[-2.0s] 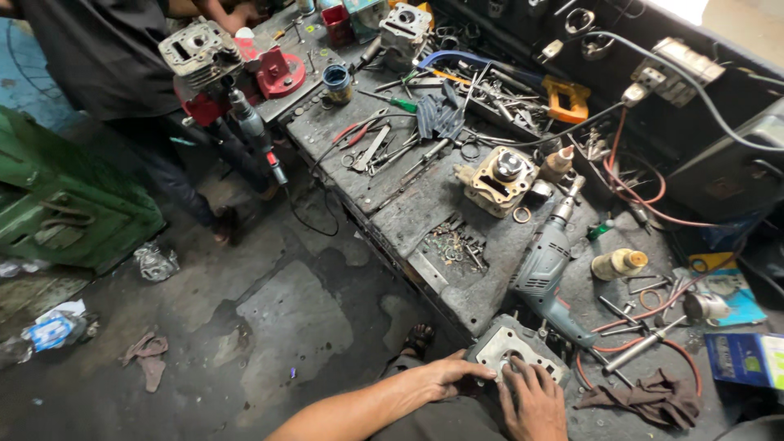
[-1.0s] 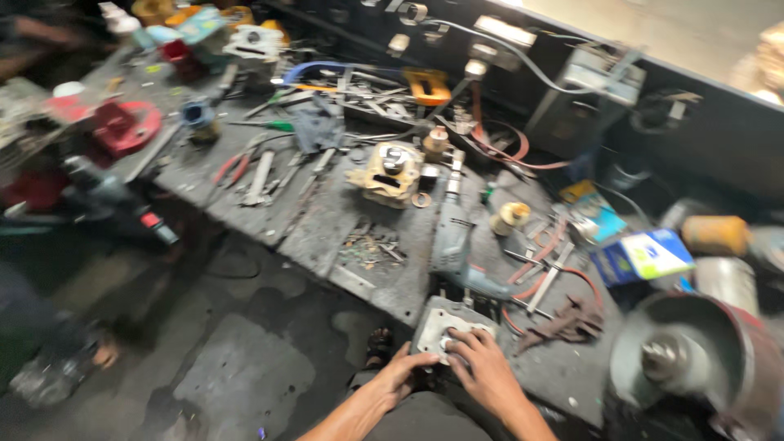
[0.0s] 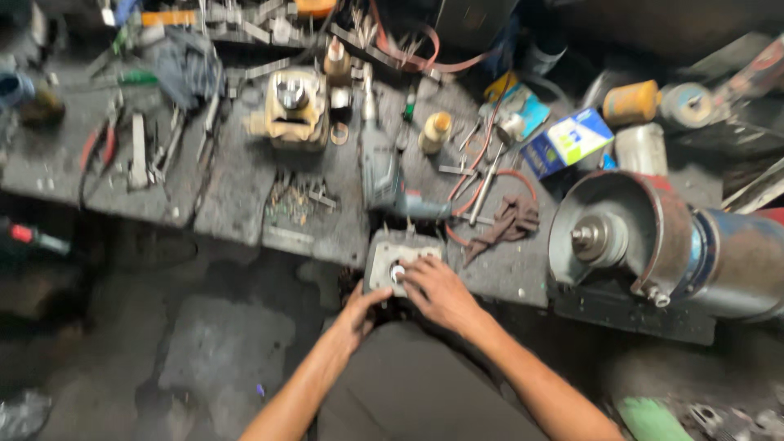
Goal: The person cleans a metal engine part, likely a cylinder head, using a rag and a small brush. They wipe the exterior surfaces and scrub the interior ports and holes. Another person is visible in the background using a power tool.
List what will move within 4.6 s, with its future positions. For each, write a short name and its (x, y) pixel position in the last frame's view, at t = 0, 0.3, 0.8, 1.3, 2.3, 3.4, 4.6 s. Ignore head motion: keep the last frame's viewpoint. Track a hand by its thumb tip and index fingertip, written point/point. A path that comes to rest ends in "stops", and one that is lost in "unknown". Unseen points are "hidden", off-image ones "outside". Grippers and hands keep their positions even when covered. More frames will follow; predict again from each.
grey metal cylinder head: (404, 262) (402, 266) (404, 264) (408, 269) (349, 265) (307, 220) (284, 202)
thin metal rod tool: hidden hidden hidden hidden (465, 238) hidden (320, 229)
left hand: (388, 293)/(388, 274) (387, 293)/(386, 278) (385, 290)/(387, 275) (386, 290)/(383, 276) (335, 298)/(342, 271) (287, 205)/(280, 190) (311, 237)/(289, 183)
right hand: (405, 294)/(398, 278) (403, 296)/(399, 280) (404, 290)/(403, 275) (492, 275)/(490, 229) (499, 253)/(482, 260) (368, 264)/(371, 274) (337, 231)/(337, 245)

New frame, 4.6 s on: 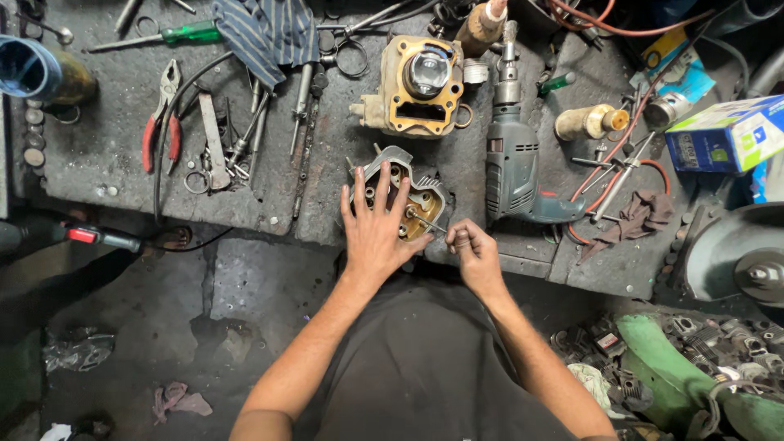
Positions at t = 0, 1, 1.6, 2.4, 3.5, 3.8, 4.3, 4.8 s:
grey metal cylinder head: (397, 198) (399, 204) (401, 205) (397, 196) (400, 200) (399, 200) (391, 190) (419, 199)
thin metal rod tool: (431, 224) (427, 239) (436, 239) hidden (436, 229) hidden hidden hidden
left hand: (428, 239)/(405, 178) (433, 252)/(417, 184) (438, 252)/(420, 187) (419, 238)/(411, 179) (442, 237)/(417, 177) (440, 233)/(417, 178) (427, 215)/(418, 176) (438, 226)/(414, 174)
right hand: (456, 231)/(449, 241) (452, 278)/(438, 269) (461, 260)/(449, 252) (418, 236)/(415, 221) (442, 234)/(436, 227) (440, 234)/(437, 228) (443, 229)/(442, 209) (448, 236)/(442, 233)

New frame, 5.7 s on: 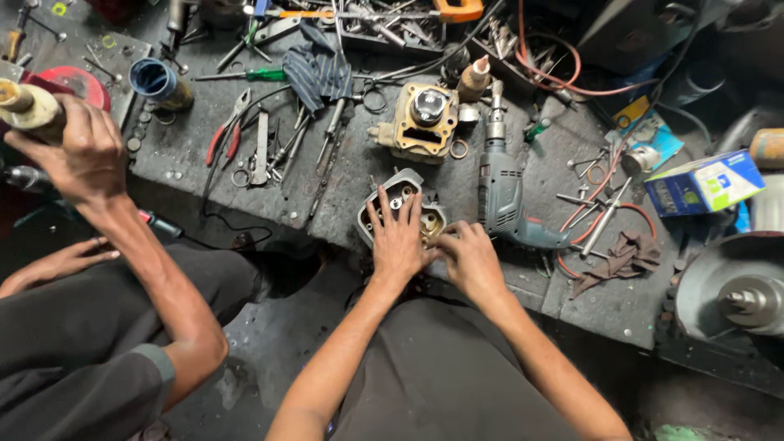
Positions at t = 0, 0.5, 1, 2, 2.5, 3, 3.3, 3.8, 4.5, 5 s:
right hand: (440, 256)/(432, 242) (428, 243)/(433, 236) (430, 236)/(435, 233) (433, 242)/(432, 235) (431, 245)/(432, 239) (429, 243)/(433, 234) (429, 243)/(434, 234) (432, 243)/(436, 237) (441, 244)/(442, 240) (429, 250)/(432, 241)

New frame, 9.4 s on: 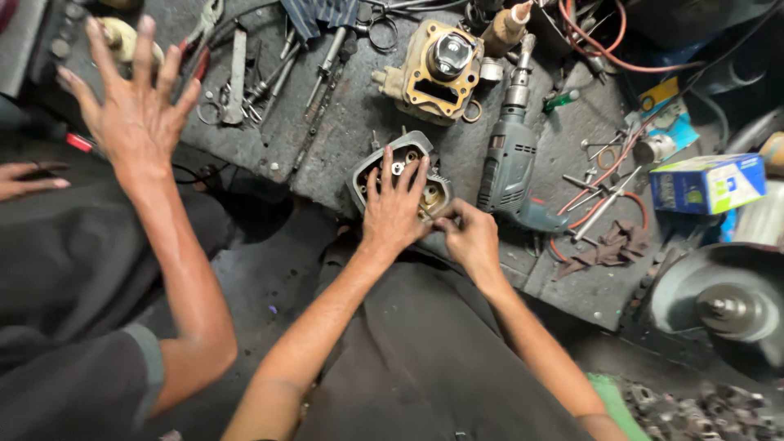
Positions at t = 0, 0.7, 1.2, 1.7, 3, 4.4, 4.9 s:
left hand: (430, 216)/(423, 157) (432, 220)/(422, 158) (427, 220)/(422, 157) (431, 216)/(423, 156) (427, 211)/(421, 153) (436, 221)/(404, 157) (435, 220)/(408, 158)

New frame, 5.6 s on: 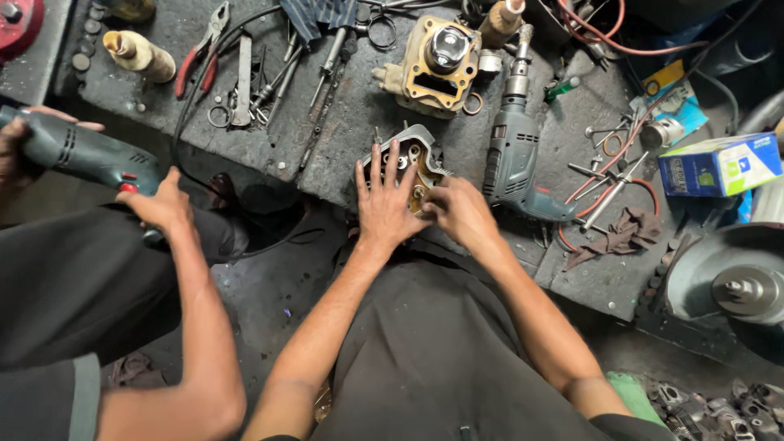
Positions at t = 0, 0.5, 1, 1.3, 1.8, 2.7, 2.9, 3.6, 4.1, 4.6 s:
right hand: (430, 211)/(431, 199) (466, 203)/(462, 199) (451, 218)/(449, 214) (455, 216)/(451, 211) (445, 222)/(440, 218) (425, 209)/(430, 200) (429, 206)/(431, 200) (432, 211)/(433, 206) (435, 202)/(437, 194) (433, 204)/(436, 196)

